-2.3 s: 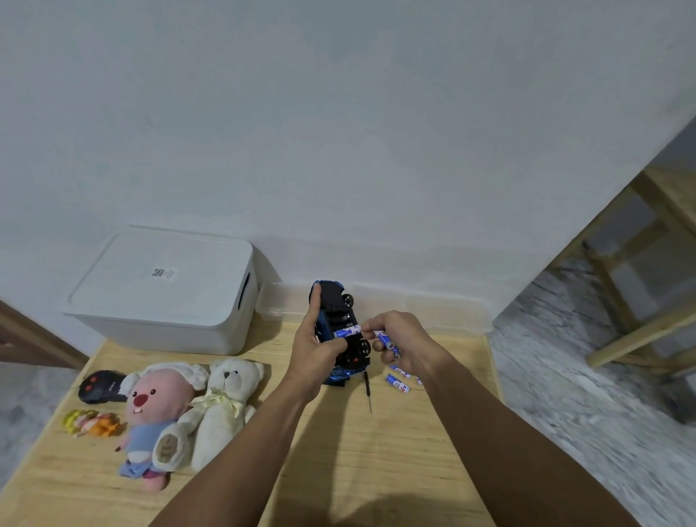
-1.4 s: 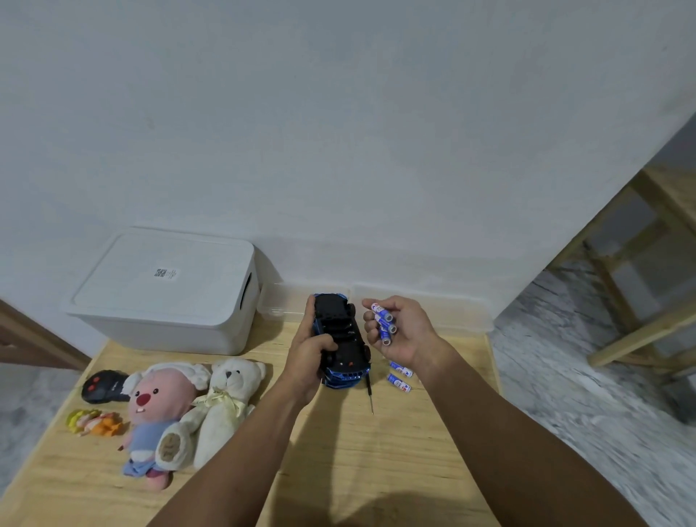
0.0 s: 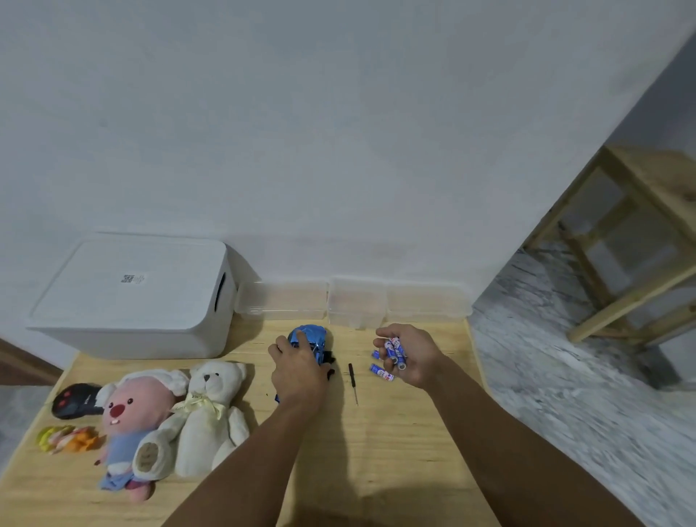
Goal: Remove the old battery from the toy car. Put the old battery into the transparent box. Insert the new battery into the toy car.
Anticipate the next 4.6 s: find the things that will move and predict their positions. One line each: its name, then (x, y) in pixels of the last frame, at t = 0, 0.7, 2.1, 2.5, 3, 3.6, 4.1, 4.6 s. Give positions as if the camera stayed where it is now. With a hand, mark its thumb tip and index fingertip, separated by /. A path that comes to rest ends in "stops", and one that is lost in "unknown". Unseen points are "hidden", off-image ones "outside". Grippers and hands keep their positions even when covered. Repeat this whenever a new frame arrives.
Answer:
blue toy car: (309, 346) (300, 362) (300, 362) (300, 362) (300, 362) (310, 373) (304, 360) (296, 333)
bunch of old blue batteries: (396, 351) (437, 339) (405, 301) stops
blue AA battery: (402, 363) (402, 363) (402, 363) (402, 363) (402, 363) (396, 353) (401, 348) (346, 317)
left hand: (330, 360)/(299, 334) (375, 329)/(369, 312) (399, 311)/(389, 280) (396, 348)/(395, 311) (392, 351)/(398, 306) (325, 341)/(308, 326) (317, 358)/(288, 343) (294, 316)/(312, 322)
right hand: (380, 337)/(374, 340) (437, 328)/(433, 322) (450, 300)/(454, 305) (450, 324)/(453, 306) (451, 339)/(453, 304) (402, 351)/(399, 346) (403, 352)/(407, 348) (355, 316)/(351, 314)

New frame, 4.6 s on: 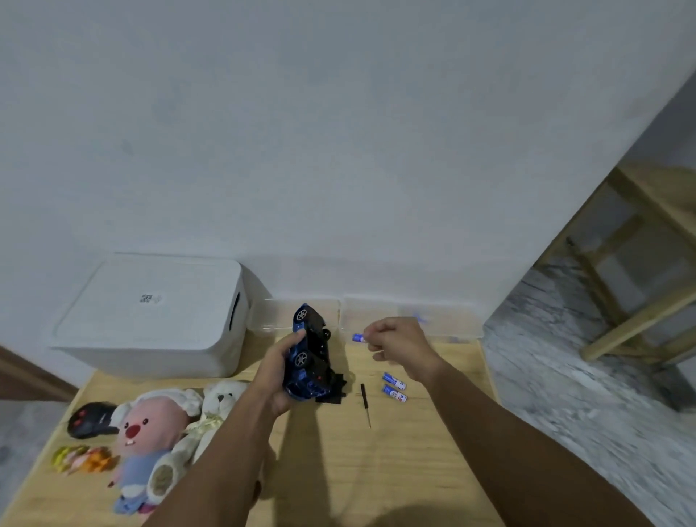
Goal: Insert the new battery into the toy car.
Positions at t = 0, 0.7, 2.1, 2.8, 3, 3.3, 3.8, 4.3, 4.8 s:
blue toy car: (309, 353) (328, 327) (333, 353) (338, 354) (338, 355) (338, 356) (328, 352) (333, 350) (338, 350)
blue AA battery: (360, 338) (332, 310) (334, 340) (338, 340) (340, 340) (339, 340) (327, 335) (333, 335) (338, 334)
blue AA battery: (394, 381) (394, 381) (394, 381) (394, 381) (393, 375) (396, 371) (346, 333) (332, 333) (339, 341)
left hand: (308, 336)/(326, 343) (314, 313)/(331, 304) (320, 333)/(332, 316) (326, 333)/(335, 315) (327, 334)/(336, 317) (327, 334)/(335, 318) (312, 328)/(324, 313) (320, 328)/(326, 307) (323, 331)/(324, 308)
right hand: (369, 337)/(365, 335) (340, 309)/(345, 303) (388, 356)/(387, 356) (401, 375)/(403, 377) (405, 374)/(403, 376) (411, 379)/(404, 373) (352, 324)/(359, 318) (329, 333)/(333, 332) (328, 341)/(357, 335)

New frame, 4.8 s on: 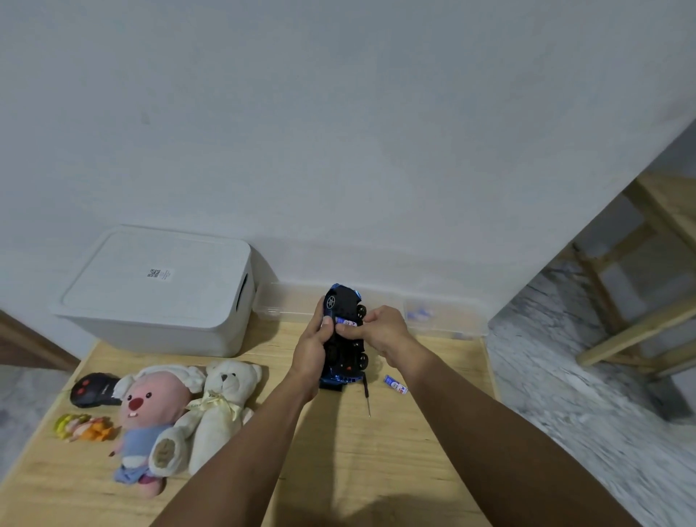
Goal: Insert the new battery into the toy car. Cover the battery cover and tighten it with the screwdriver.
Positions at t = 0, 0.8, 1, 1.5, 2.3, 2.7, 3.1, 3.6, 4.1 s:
blue toy car: (343, 338) (332, 350) (332, 350) (330, 350) (330, 345) (326, 350) (309, 365) stops
blue AA battery: (346, 322) (335, 337) (334, 338) (332, 336) (331, 331) (326, 336) (310, 353) (306, 357) (304, 355)
blue AA battery: (345, 329) (334, 344) (334, 347) (329, 342) (332, 339) (326, 342) (310, 360) stops
blue AA battery: (396, 385) (391, 382) (385, 374) (346, 345) (334, 346) (327, 350) (311, 368) (307, 372) (305, 370)
left hand: (330, 317)/(332, 295) (321, 331)/(322, 313) (320, 332)/(321, 314) (318, 329)/(327, 314) (315, 325)/(324, 310) (312, 331)/(325, 319) (294, 346)/(304, 333) (292, 349)/(297, 337) (294, 350)/(311, 357)
right hand: (335, 328)/(364, 324) (396, 387)/(397, 375) (389, 379)/(387, 367) (351, 347)/(342, 340) (346, 349)/(353, 339) (367, 362)/(346, 340) (375, 372)/(376, 365) (371, 378)/(372, 376) (348, 364)/(353, 358)

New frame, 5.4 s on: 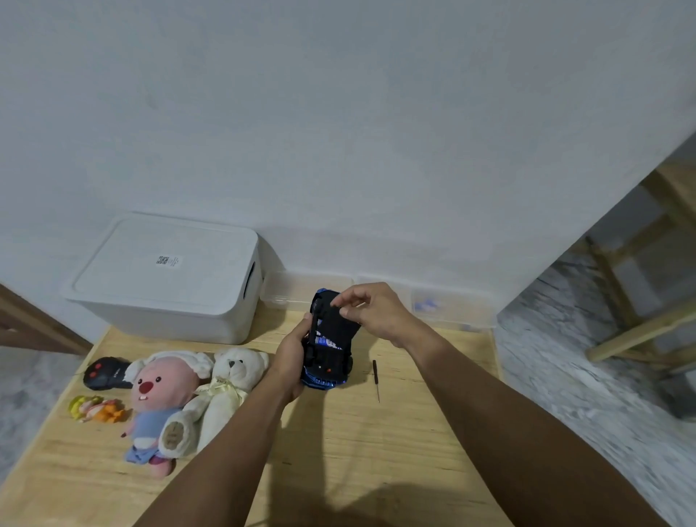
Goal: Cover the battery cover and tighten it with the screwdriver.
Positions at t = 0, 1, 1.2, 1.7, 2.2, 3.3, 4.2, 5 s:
blue toy car: (328, 341) (332, 334) (331, 330) (331, 317) (331, 316) (334, 317) (334, 324) (320, 354)
blue AA battery: hidden hidden (331, 315) (328, 308) (326, 301) hidden hidden hidden
blue AA battery: hidden hidden (333, 324) (331, 317) (329, 310) hidden hidden hidden
blue AA battery: (327, 343) (333, 338) (333, 332) (333, 325) (333, 317) hidden hidden hidden
black battery cover: (338, 326) (342, 322) (349, 300) (346, 306) (349, 296) (341, 306) (338, 316) (320, 349)
left hand: (312, 314)/(339, 327) (317, 309)/(341, 320) (316, 306)/(339, 318) (318, 305)/(330, 299) (312, 304)/(328, 299) (314, 296)/(340, 304) (323, 296)/(348, 304) (321, 342)/(322, 342)
right hand: (342, 311)/(334, 306) (339, 305)/(336, 299) (356, 286)/(356, 283) (361, 305)/(363, 305) (366, 292)/(362, 285) (342, 285)/(331, 286) (335, 300)/(332, 291) (378, 366)/(378, 359)

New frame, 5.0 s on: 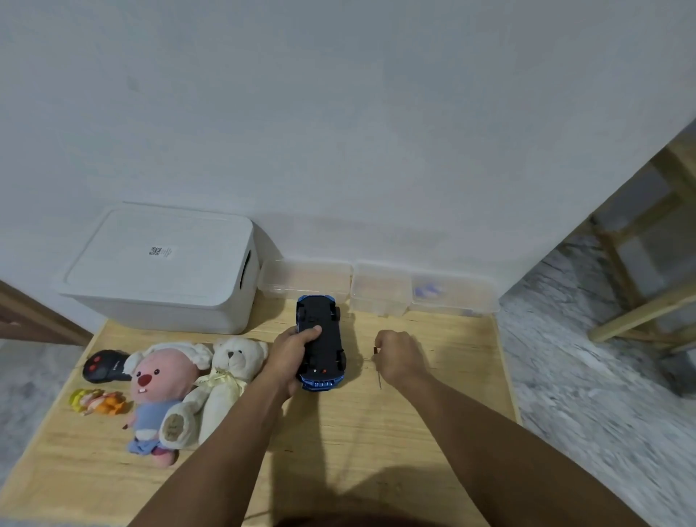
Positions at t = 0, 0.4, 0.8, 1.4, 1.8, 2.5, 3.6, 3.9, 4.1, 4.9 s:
blue toy car: (320, 342) (320, 347) (322, 351) (324, 352) (332, 351) (347, 354) (345, 341) (343, 339) stops
black battery cover: (320, 338) (321, 342) (323, 347) (326, 347) (335, 347) (349, 348) (348, 336) stops
left hand: (320, 331)/(322, 330) (320, 331)/(323, 335) (321, 332)/(309, 312) (321, 335)/(303, 305) (333, 339)/(316, 301) (347, 342)/(337, 298) (343, 326)/(326, 290) (344, 325)/(327, 287) (346, 324)/(328, 287) (342, 320)/(321, 286)
right hand: (379, 353)/(379, 346) (387, 356)/(385, 358) (371, 365)/(367, 361) (375, 356)/(371, 355) (360, 333)/(351, 332) (365, 335)/(366, 318) (371, 326)/(359, 315) (368, 322)/(360, 309) (364, 318)/(362, 306) (360, 317)/(348, 309)

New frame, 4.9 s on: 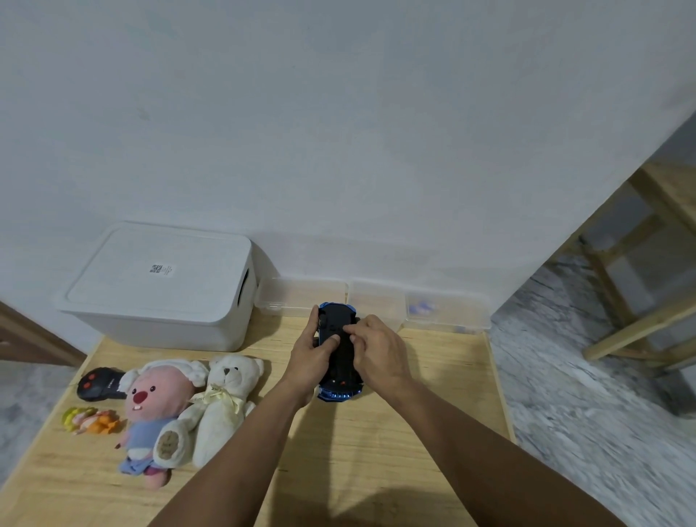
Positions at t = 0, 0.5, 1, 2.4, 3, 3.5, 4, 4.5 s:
right hand: (355, 333)/(343, 325) (354, 332)/(348, 321) (354, 334)/(345, 323) (348, 294)/(351, 292) (347, 294)/(350, 293) (345, 293)/(347, 291) (347, 295)/(348, 294) (344, 300)/(351, 297)

